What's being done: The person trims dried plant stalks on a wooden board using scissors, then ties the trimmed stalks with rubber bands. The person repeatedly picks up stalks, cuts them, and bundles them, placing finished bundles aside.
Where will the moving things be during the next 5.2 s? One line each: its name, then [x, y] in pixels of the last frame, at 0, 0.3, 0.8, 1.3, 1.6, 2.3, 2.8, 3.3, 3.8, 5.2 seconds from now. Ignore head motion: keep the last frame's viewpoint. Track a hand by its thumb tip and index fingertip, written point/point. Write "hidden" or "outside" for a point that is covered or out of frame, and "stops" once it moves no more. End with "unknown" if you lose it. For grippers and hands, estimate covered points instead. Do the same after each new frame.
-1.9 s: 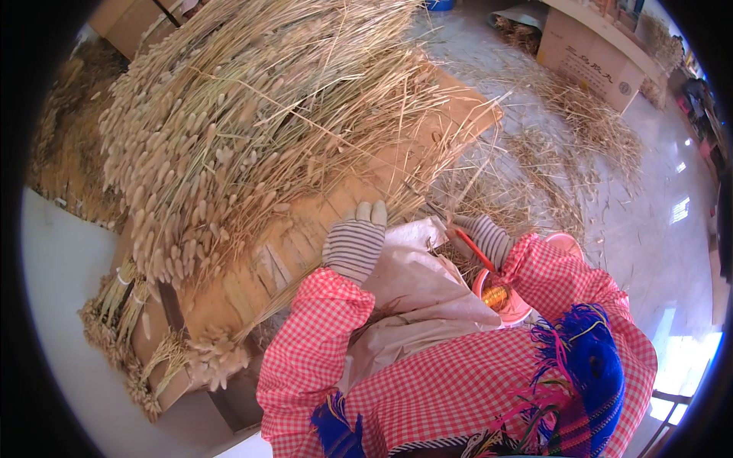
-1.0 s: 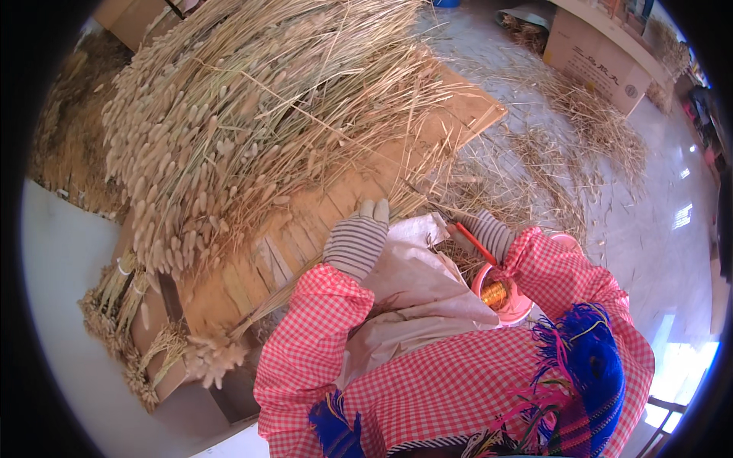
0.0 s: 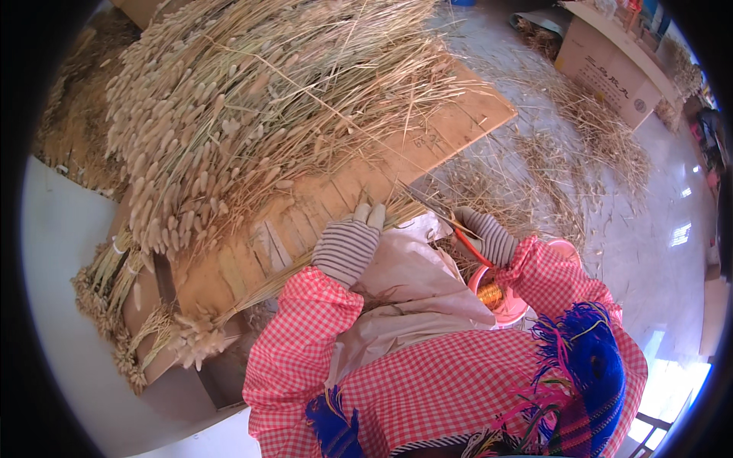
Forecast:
scissors with red and yellow handles: [451, 221] [450, 219] [458, 241] [449, 234] [441, 230] [346, 238] [371, 165] [329, 160] stops
bunch of dried bunny-tail stalks: [315, 261] [315, 261] [303, 263] [308, 268] [311, 272] [297, 310] [298, 328] [280, 279] [364, 189] [306, 247]
left hand: [373, 238]/[374, 207] [378, 235]/[381, 209] [361, 232]/[357, 203] [373, 240]/[369, 212] [374, 242]/[377, 220] [384, 283]/[387, 267] [363, 302]/[351, 271] [298, 256]/[271, 230] [361, 271]/[277, 184] [315, 288]/[326, 277]
right hand: [449, 240]/[448, 227] [446, 234]/[449, 226] [455, 256]/[453, 237] [446, 248]/[447, 240] [444, 241]/[442, 232] [393, 222]/[397, 205] [413, 149]/[404, 142] [377, 234]/[363, 227] [341, 257]/[330, 245] [424, 98]/[409, 99]

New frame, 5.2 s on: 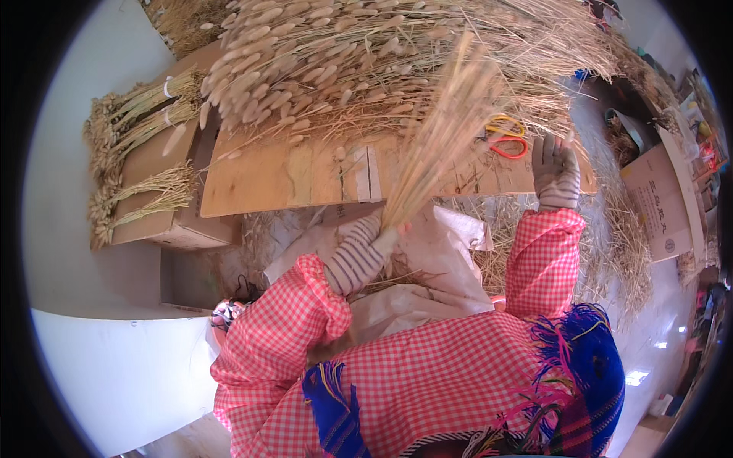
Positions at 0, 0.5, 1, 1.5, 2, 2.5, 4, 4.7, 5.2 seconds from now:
bunch of dried bunny-tail stalks: [412, 189] [408, 181] [404, 190] [420, 195] [433, 195] [427, 195] [440, 195] [432, 202] [437, 194]
left hand: [402, 230]/[409, 227] [399, 228]/[398, 203] [400, 218]/[402, 206] [404, 235]/[410, 224] [424, 236]/[423, 217] [414, 219]/[419, 211] [431, 227]/[435, 229] [415, 234]/[419, 224] [423, 231]/[429, 231]
right hand: [560, 138]/[547, 131] [414, 210]/[409, 219] [500, 166]/[491, 179] [549, 173]/[543, 180] [428, 207]/[413, 199] [572, 164]/[560, 163] [488, 189]/[491, 176] [573, 141]/[568, 126] [427, 225]/[414, 207]

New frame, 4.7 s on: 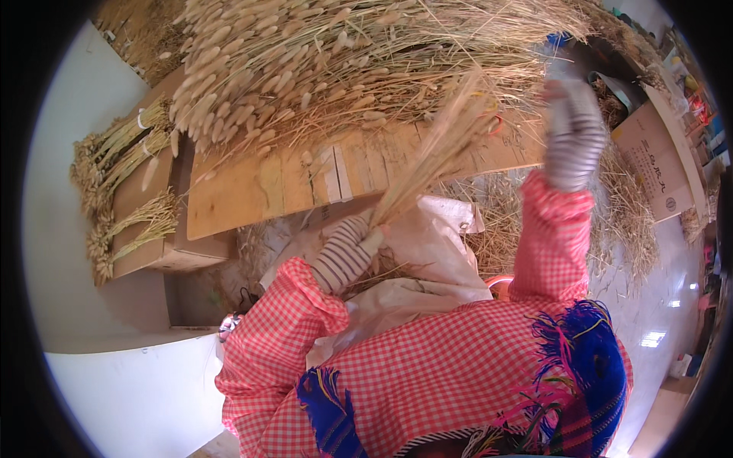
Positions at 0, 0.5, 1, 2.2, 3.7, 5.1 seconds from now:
right hand: [544, 108]/[536, 92] [400, 218]/[386, 201] [483, 160]/[496, 133] [431, 183]/[442, 164] [419, 199]/[405, 192] [463, 172]/[456, 176]

